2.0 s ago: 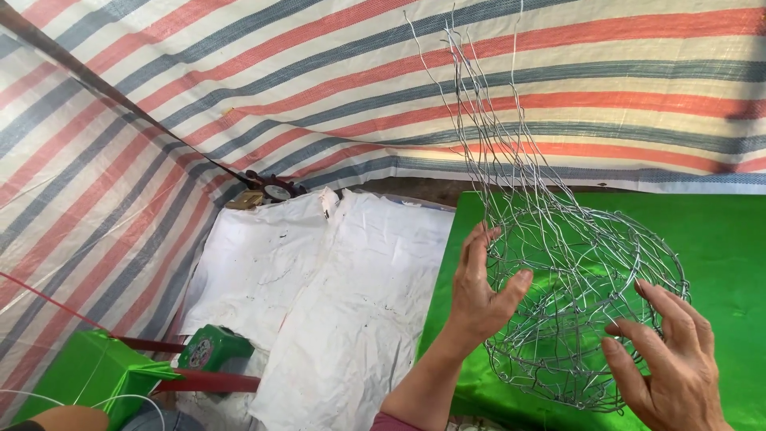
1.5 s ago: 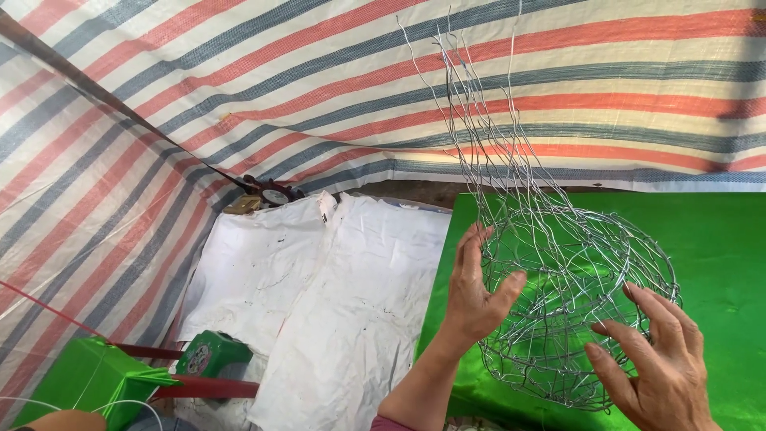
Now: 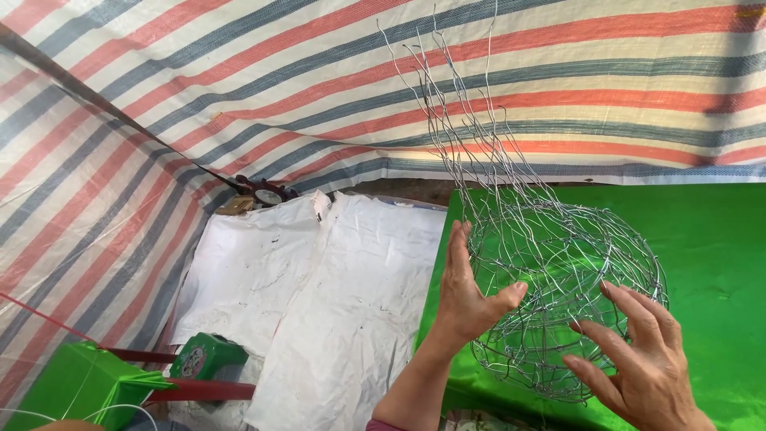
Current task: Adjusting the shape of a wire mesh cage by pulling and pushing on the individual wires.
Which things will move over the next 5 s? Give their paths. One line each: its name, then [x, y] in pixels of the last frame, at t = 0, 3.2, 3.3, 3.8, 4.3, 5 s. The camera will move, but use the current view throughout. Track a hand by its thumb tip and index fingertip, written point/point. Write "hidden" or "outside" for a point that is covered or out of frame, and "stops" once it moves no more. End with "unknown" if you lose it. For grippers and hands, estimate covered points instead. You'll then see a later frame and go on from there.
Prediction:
silver wire mesh cage: [560, 285] [659, 246] [657, 248] [655, 248] [650, 248] [647, 247]
left hand: [521, 287]/[464, 225] outside outside [635, 275]/[627, 261] [631, 269]/[615, 258] [635, 276]/[616, 254]
right hand: [567, 362]/[578, 324] [653, 312]/[684, 310] [653, 312]/[684, 311] [648, 316]/[679, 310] [648, 315]/[675, 308] [668, 287]/[704, 263]

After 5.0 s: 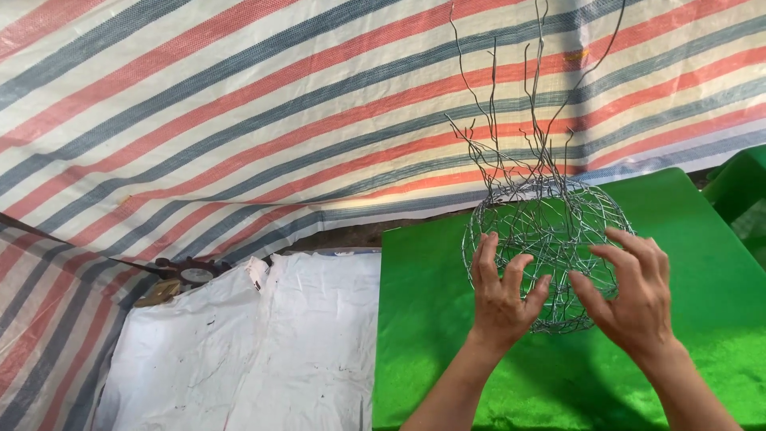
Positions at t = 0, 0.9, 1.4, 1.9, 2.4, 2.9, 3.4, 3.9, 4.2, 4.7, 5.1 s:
silver wire mesh cage: [548, 249] [550, 249] [550, 251] [548, 252] [544, 256] [564, 251] [556, 257] [557, 263] [557, 265] [542, 269] [546, 271]
left hand: [546, 276]/[527, 261] [543, 276]/[526, 264] [540, 277]/[546, 255] [562, 284]/[539, 266] [535, 272]/[523, 272] [524, 268]/[519, 270] [517, 275]/[517, 277] [518, 273]/[511, 279] [511, 273]/[506, 277] [487, 275]/[485, 279] [485, 278]/[487, 275]
right hand: [573, 279]/[592, 253] [573, 280]/[576, 264] [572, 282]/[574, 265] [568, 285]/[587, 253] [578, 276]/[584, 259] [572, 286]/[581, 263] [579, 270]/[594, 250] [578, 273]/[585, 264] [570, 277]/[581, 268] [582, 268]/[591, 240] [582, 282]/[598, 247]

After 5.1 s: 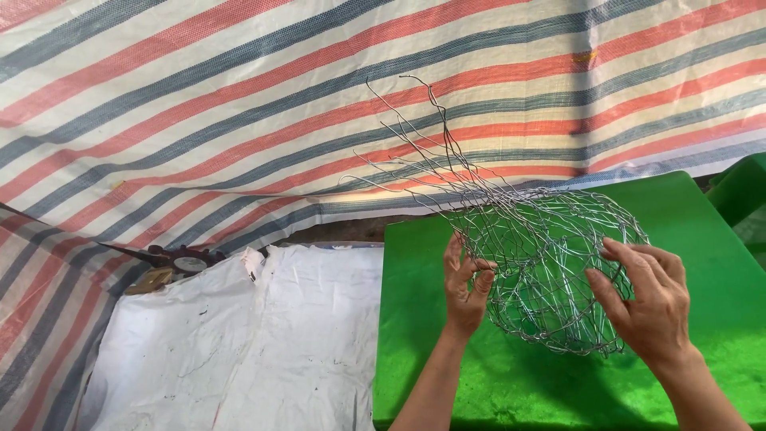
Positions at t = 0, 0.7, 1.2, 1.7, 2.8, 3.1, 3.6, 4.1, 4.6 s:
silver wire mesh cage: [553, 263] [571, 270] [560, 268] [560, 283] [555, 283] [570, 270] stops
left hand: [492, 269]/[494, 266] [498, 299]/[471, 268] [485, 274]/[470, 244] [491, 275]/[480, 243] [486, 264]/[483, 232] [495, 226]/[478, 200] [563, 283]/[548, 252] [559, 284]/[541, 263] [551, 287]/[541, 279]
right hand: [588, 276]/[606, 241] [596, 295]/[608, 283] [562, 331]/[578, 305] [595, 277]/[599, 251] [586, 267]/[594, 267] [607, 263]/[609, 254] [566, 299]/[576, 260] [611, 253]/[625, 220] [625, 257]/[633, 246]

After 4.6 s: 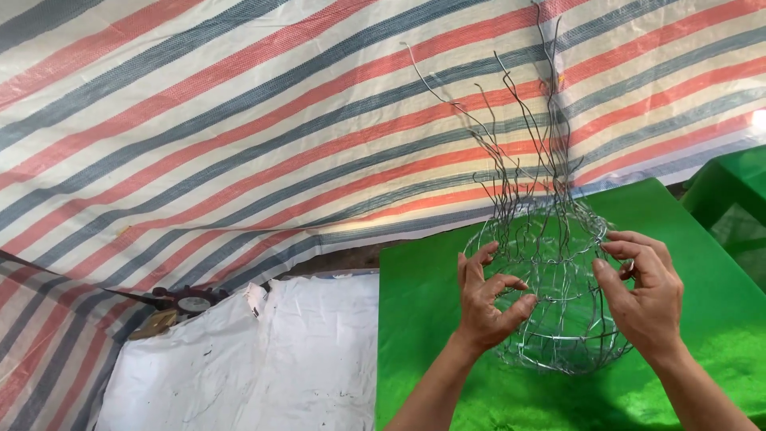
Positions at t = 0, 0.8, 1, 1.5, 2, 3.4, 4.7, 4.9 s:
silver wire mesh cage: [551, 278] [562, 275] [561, 274] [556, 279] [558, 282] [571, 281] stops
left hand: [531, 297]/[522, 290] [543, 280]/[516, 278] [541, 281]/[515, 279] [538, 285]/[514, 282] [539, 289]/[515, 282] [510, 313]/[481, 276] [493, 327]/[481, 306] [485, 310]/[478, 297]
right hand: [598, 263]/[605, 252] [572, 286]/[576, 260] [574, 289]/[577, 259] [571, 241]/[562, 216] [574, 246]/[566, 226] [611, 238]/[611, 206] [657, 313]/[654, 281] [642, 324]/[647, 292]

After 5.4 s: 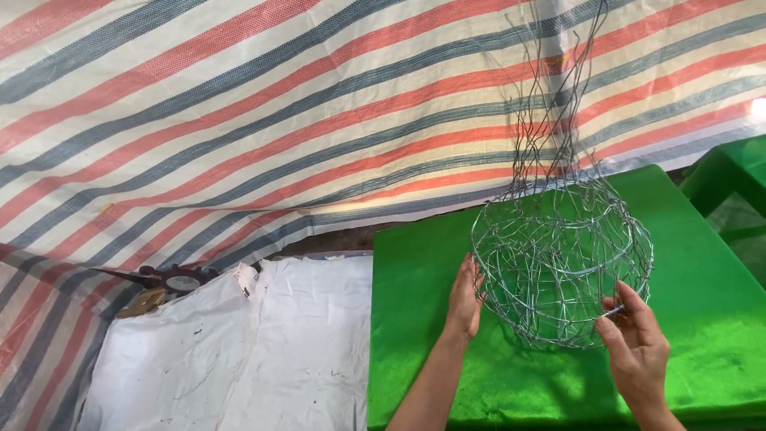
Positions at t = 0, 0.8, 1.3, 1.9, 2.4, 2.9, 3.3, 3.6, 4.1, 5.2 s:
silver wire mesh cage: [561, 257] [556, 260] [551, 263] [543, 267] [527, 266] [526, 270] [527, 270] [527, 271] [526, 274] [507, 279]
left hand: [468, 265]/[470, 255] [535, 298]/[515, 272] [511, 288]/[502, 293] [526, 308]/[481, 263] [490, 299]/[457, 263] [495, 309]/[441, 259] [490, 306]/[432, 259] [503, 288]/[457, 248] [491, 280]/[458, 245] [477, 298]/[438, 271]
right hand: [605, 320]/[622, 284] [563, 357]/[577, 304] [612, 320]/[624, 288] [579, 308]/[592, 272] [586, 303]/[599, 263] [577, 312]/[592, 270] [575, 315]/[587, 278] [572, 321]/[583, 283] [575, 317]/[576, 303] [579, 298]/[572, 281]

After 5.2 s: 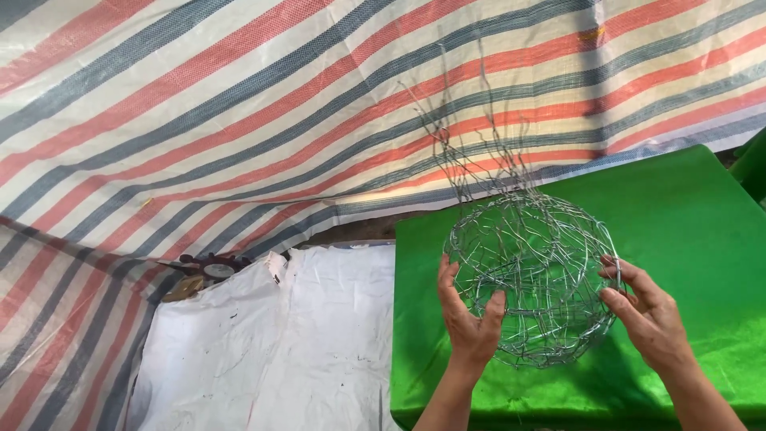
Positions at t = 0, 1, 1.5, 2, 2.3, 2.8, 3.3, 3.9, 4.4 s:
silver wire mesh cage: [530, 273] [593, 236] [580, 235] [566, 231] stops
left hand: [498, 292]/[458, 265] [557, 237]/[540, 221] [546, 246]/[528, 231] [539, 245]/[523, 232] [538, 247]/[523, 232] [539, 246]/[542, 226] [538, 252]/[541, 233] [546, 251]/[537, 242] [559, 254]/[539, 246]
right hand: [610, 294]/[603, 276] [645, 291]/[643, 275] [660, 301]/[672, 294] [573, 250]/[578, 218] [582, 249]/[576, 223] [578, 247]/[572, 218] [577, 250]/[583, 225] [585, 255]/[607, 218] [586, 254]/[591, 222]

